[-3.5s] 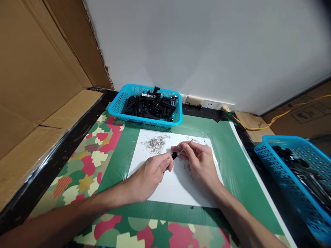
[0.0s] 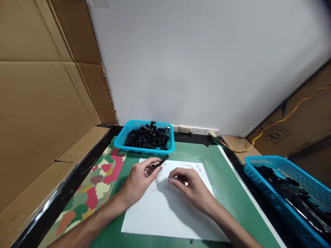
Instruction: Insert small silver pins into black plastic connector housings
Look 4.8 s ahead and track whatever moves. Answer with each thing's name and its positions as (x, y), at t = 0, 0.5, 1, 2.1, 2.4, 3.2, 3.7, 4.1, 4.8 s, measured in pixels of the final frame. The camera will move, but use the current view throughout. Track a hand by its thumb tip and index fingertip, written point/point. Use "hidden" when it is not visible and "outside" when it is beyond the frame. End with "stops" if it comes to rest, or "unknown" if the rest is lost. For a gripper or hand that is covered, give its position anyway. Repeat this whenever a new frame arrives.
black plastic connector housing: (160, 163) (165, 179) (170, 185) (170, 183) (167, 184) (167, 182) (166, 182) (167, 182) (170, 185)
thin metal pick tool: (173, 179) (181, 177) (182, 178) (177, 180) (178, 178) (177, 176) (177, 175) (179, 177) (179, 178)
left hand: (162, 166)/(161, 161) (164, 185)/(166, 178) (163, 191)/(170, 191) (163, 189)/(170, 188) (161, 188)/(168, 185) (163, 187)/(167, 184) (165, 186)/(167, 183) (163, 188)/(168, 185) (164, 193)/(170, 191)
right hand: (171, 178)/(169, 183) (177, 178)/(180, 174) (183, 179)/(182, 177) (181, 180)/(178, 181) (179, 177)/(179, 179) (178, 177)/(174, 175) (177, 176)/(175, 174) stops

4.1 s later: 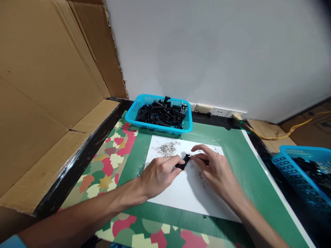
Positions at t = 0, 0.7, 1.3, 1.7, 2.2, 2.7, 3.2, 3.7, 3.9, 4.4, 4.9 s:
black plastic connector housing: (183, 162) (186, 165) (185, 165) (183, 163) (182, 164) (183, 165) (183, 164) (183, 163) (183, 162) (175, 149) (177, 151)
thin metal pick tool: (196, 158) (196, 159) (194, 161) (192, 157) (209, 150) (199, 154) (201, 154) (200, 156) (202, 154) (203, 158) (190, 164)
left hand: (178, 167)/(184, 165) (179, 171)/(186, 170) (179, 170)/(186, 168) (179, 167)/(184, 165) (180, 168)/(183, 165) (181, 169)/(183, 165) (180, 168)/(182, 166) (181, 167)/(181, 165) (183, 166)/(181, 165) (178, 153)/(178, 151) (179, 156)/(180, 154)
right hand: (195, 157)/(193, 154) (195, 159)/(192, 153) (194, 160)/(190, 152) (192, 158)/(188, 152) (208, 144)/(195, 148) (197, 146)/(187, 153) (197, 147)/(189, 157) (197, 147)/(189, 158) (198, 146)/(189, 156) (201, 157)/(200, 162) (196, 162)/(194, 168)

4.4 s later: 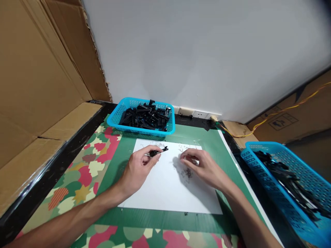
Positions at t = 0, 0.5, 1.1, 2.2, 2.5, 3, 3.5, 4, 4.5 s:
black plastic connector housing: (158, 151) (160, 153) (166, 156) (168, 156) (169, 158) (171, 158) (170, 157) (173, 160) (171, 163)
thin metal pick tool: (184, 158) (173, 164) hidden (177, 173) (173, 179) (175, 182) (174, 175) stops
left hand: (160, 155)/(161, 153) (162, 157)/(163, 155) (166, 165)/(170, 160) (166, 168)/(165, 147) (168, 170)/(169, 151) (169, 171)/(172, 155) (167, 164)/(170, 154) (168, 169)/(170, 154) (161, 165)/(168, 160)
right hand: (182, 157)/(182, 162) (178, 162)/(176, 168) (174, 155)/(176, 162) (177, 168)/(172, 170) (175, 171)/(170, 174) (176, 172)/(168, 171) (175, 168)/(169, 163) (181, 166)/(170, 164) (179, 169)/(171, 168)

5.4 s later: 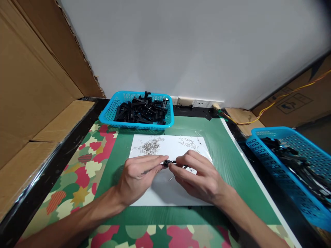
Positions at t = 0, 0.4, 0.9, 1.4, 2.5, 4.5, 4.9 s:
black plastic connector housing: (172, 163) (169, 162) (170, 164) (169, 167) (167, 167) hidden hidden
thin metal pick tool: (173, 178) (177, 172) (183, 146) (175, 151) (176, 154) hidden hidden
left hand: (160, 165)/(170, 159) (161, 163)/(169, 157) (163, 166)/(168, 165) (164, 168)/(164, 173) (166, 167)/(167, 172) (113, 105)/(113, 101) (133, 123)/(137, 117)
right hand: (178, 169)/(170, 169) (181, 167)/(172, 165) (178, 147)/(165, 153) (169, 150)/(159, 158) (171, 154)/(160, 162) (248, 149)/(242, 146) (181, 162)/(177, 160)

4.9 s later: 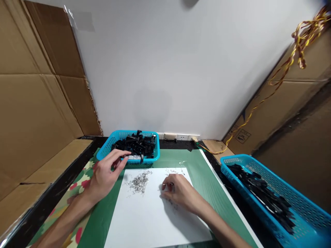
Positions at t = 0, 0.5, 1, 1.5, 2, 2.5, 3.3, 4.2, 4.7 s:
black plastic connector housing: (119, 161) (141, 193) (147, 197) (144, 197) (145, 202) (146, 196) (147, 198) (149, 204) (155, 195)
thin metal pick tool: hidden hidden (158, 191) (159, 196) (160, 194) (159, 197) (156, 213) hidden hidden
left hand: (126, 160)/(129, 154) (144, 176)/(146, 179) (154, 192)/(153, 199) (153, 191)/(151, 197) (149, 187)/(154, 194) (147, 186)/(153, 189) (147, 192)/(151, 187) (150, 190)/(162, 195) (152, 202)/(152, 197)
right hand: (166, 195)/(163, 193) (162, 189)/(162, 191) (155, 194)/(156, 187) (158, 198)/(156, 199) (158, 195)/(157, 198) (157, 198)/(155, 201) (153, 208)/(148, 212) (159, 202)/(150, 210) (163, 195)/(156, 196)

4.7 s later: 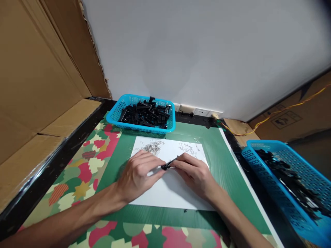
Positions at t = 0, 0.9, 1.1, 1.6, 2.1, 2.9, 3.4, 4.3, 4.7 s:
black plastic connector housing: (169, 165) (165, 169) (165, 169) (166, 169) (166, 163) (144, 137) (145, 137) (162, 155) (161, 155)
thin metal pick tool: hidden hidden hidden (175, 161) (191, 146) (163, 147) (162, 147) hidden hidden
left hand: (165, 170)/(166, 166) (161, 168)/(161, 178) (161, 168)/(160, 178) (161, 169)/(161, 178) (166, 168)/(166, 166) (145, 140)/(144, 136) (148, 141)/(143, 141) (166, 160)/(167, 165) (165, 158)/(164, 167)
right hand: (177, 166)/(169, 165) (168, 160)/(170, 164) (168, 161)/(169, 166) (171, 164)/(169, 172) (189, 146)/(185, 147) (161, 149)/(160, 151) (161, 150)/(160, 153) (167, 157)/(169, 161) (168, 156)/(167, 160)

